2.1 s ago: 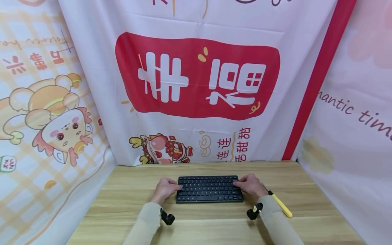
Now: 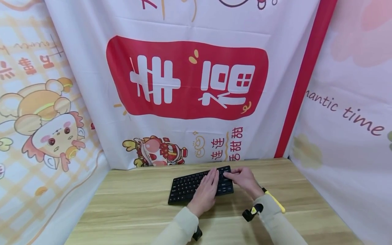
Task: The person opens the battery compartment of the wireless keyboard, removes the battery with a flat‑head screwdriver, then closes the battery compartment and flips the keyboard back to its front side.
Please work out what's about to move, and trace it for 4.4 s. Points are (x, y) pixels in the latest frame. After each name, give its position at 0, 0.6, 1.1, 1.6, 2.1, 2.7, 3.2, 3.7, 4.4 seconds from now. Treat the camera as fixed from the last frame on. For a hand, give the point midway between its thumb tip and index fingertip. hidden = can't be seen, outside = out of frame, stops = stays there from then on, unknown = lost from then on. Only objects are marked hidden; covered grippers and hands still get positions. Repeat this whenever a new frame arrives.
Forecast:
black wireless keyboard: (201, 185) (195, 170) (188, 165) (186, 174) (194, 175) (203, 187) (205, 195) stops
black battery cover: hidden hidden (207, 171) (213, 176) (219, 167) (223, 173) (222, 180) stops
left hand: (213, 183) (200, 162) (181, 155) (172, 164) (163, 165) (169, 187) (172, 195) (172, 196) (170, 192)
right hand: (224, 173) (226, 169) (214, 181) (210, 186) (221, 179) (227, 184) (230, 190) (229, 191) (229, 186)

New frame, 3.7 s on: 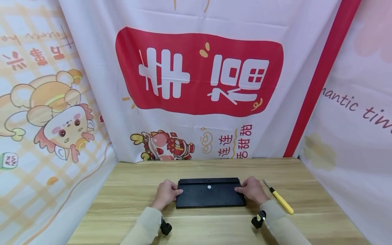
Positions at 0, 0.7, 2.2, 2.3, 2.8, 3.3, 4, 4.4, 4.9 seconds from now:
left hand: (178, 192) (176, 188) (178, 182) stops
right hand: (237, 190) (236, 185) (226, 181) (226, 181) (226, 181) (226, 180) (227, 179) (229, 175) (228, 173)

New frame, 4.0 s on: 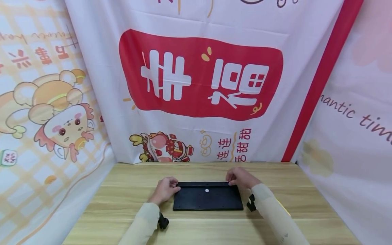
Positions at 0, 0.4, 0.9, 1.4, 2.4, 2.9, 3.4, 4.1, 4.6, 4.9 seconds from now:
yellow-handled screwdriver: (281, 206) (281, 206) (281, 206) (281, 206) (281, 206) (276, 202) (272, 194) (249, 180) (243, 179) (241, 178)
right hand: (225, 182) (227, 178) (226, 176) (226, 173) (272, 197) (269, 201) (266, 196) (244, 182) (239, 182) (239, 182)

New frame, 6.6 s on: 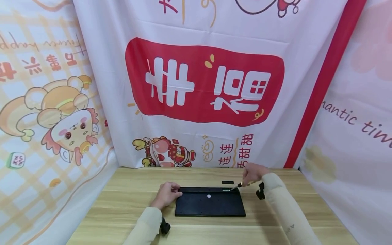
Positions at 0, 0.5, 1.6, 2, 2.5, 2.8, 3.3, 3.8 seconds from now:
yellow-handled screwdriver: (245, 183) (248, 187) (271, 193) (274, 201) (273, 205) stops
right hand: (242, 185) (245, 189) (265, 195) (267, 203) (267, 204) (266, 200) (238, 188) (227, 189)

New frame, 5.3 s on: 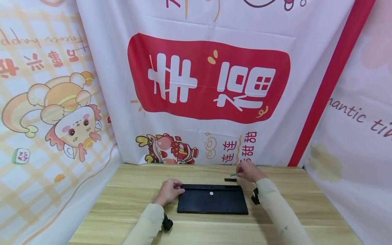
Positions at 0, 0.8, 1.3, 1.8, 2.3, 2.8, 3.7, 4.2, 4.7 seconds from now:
right hand: (234, 174) (230, 176) (231, 176) (231, 176) (229, 180) (229, 181) (231, 182) (231, 185) (230, 185)

